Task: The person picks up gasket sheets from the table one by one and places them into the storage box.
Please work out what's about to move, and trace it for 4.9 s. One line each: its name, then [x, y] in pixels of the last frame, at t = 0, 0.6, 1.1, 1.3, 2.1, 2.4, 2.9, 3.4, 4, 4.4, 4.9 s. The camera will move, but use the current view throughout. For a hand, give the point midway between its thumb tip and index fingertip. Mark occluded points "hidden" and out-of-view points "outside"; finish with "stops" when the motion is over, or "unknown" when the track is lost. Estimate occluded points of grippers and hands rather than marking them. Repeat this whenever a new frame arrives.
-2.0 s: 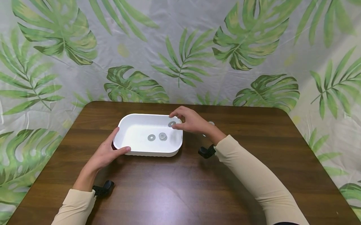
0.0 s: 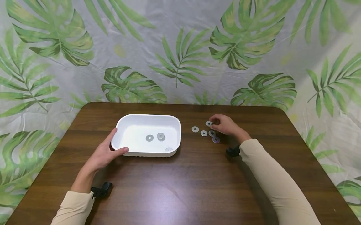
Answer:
gray metal washer: [209, 124] [208, 123] [208, 122] [209, 123] [209, 124] [208, 123] [204, 117] [193, 116] [175, 121] [171, 124] [172, 124]
right hand: [212, 123] [210, 123] [211, 123] [211, 123] [210, 124] [210, 123] [204, 119] [194, 118] [176, 122] [173, 124] [173, 125]

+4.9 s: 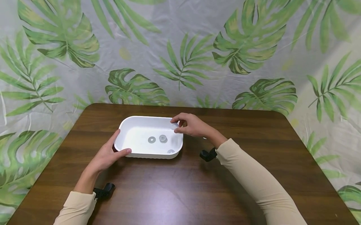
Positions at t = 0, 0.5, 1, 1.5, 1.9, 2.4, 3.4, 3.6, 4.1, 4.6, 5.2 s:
gray metal washer: [174, 126] [174, 126] [170, 133] stops
right hand: [176, 127] [175, 126] [181, 124] [202, 128] [219, 135] [221, 141] [221, 143] [223, 144] [221, 141] stops

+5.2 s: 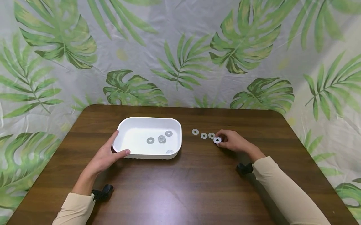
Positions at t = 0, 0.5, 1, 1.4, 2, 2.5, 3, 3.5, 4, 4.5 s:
gray metal washer: [217, 140] [215, 132] [209, 124] [199, 120] [186, 124] [175, 131] [175, 131] [173, 130] [171, 143] [171, 143]
right hand: [218, 140] [217, 133] [210, 125] [200, 122] [188, 125] [177, 131] [176, 131] [175, 130] [188, 126] [211, 128]

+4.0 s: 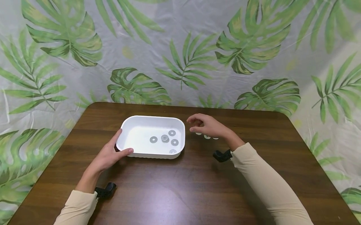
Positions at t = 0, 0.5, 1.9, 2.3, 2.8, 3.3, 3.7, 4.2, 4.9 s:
gray metal washer: [215, 137] [215, 137] [216, 135] [216, 135] [216, 135] [217, 135] [206, 129] [186, 128] [169, 132]
right hand: [192, 126] [215, 128] [217, 135] [217, 135] [217, 136] [217, 135] [207, 130] [188, 129] [170, 133]

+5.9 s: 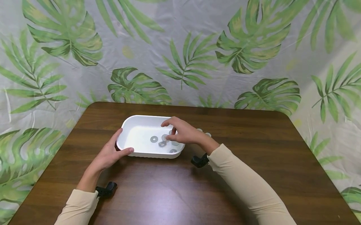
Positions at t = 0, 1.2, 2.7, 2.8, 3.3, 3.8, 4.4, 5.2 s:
gray metal washer: [199, 131] [199, 131] [200, 128] [200, 129] [199, 129] [195, 127] [183, 120] [165, 120]
right hand: [167, 132] [202, 125] [202, 129] [202, 129] [201, 129] [198, 127] [185, 121] [164, 122]

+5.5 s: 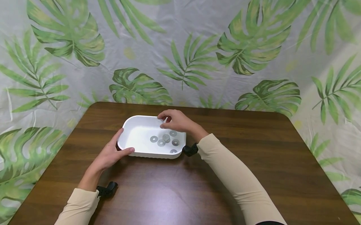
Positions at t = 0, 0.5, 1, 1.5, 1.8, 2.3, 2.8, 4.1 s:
gray metal washer: [163, 121] [161, 121] [158, 134] stops
right hand: [162, 123] [161, 123] [160, 119] [188, 124] [206, 135] [210, 135] [208, 137] [211, 138]

